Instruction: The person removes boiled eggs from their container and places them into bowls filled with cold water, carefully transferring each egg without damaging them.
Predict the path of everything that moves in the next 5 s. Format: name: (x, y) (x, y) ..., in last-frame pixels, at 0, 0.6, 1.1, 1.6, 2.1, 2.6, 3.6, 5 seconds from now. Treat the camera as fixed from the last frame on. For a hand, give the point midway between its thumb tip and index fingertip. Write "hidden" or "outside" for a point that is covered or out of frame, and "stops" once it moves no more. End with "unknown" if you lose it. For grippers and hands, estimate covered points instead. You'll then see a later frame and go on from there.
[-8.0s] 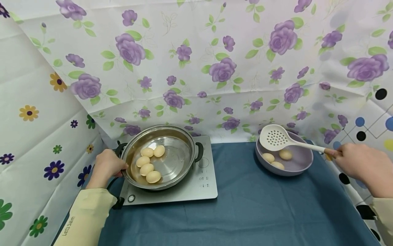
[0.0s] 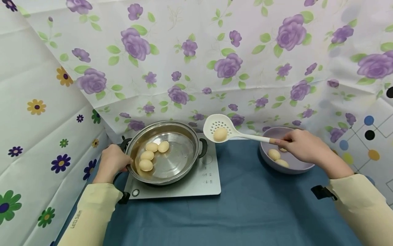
white slotted spoon with wooden handle: (236, 135) (260, 131) (280, 132) (293, 137) (299, 141) (300, 143) (302, 142) (291, 135)
light brown egg: (220, 135) (243, 128) (263, 129) (276, 135) (281, 138) (281, 140) (268, 145) (268, 145)
right hand: (272, 145) (294, 145) (316, 151) (328, 157) (334, 158) (335, 162) (335, 162) (324, 157)

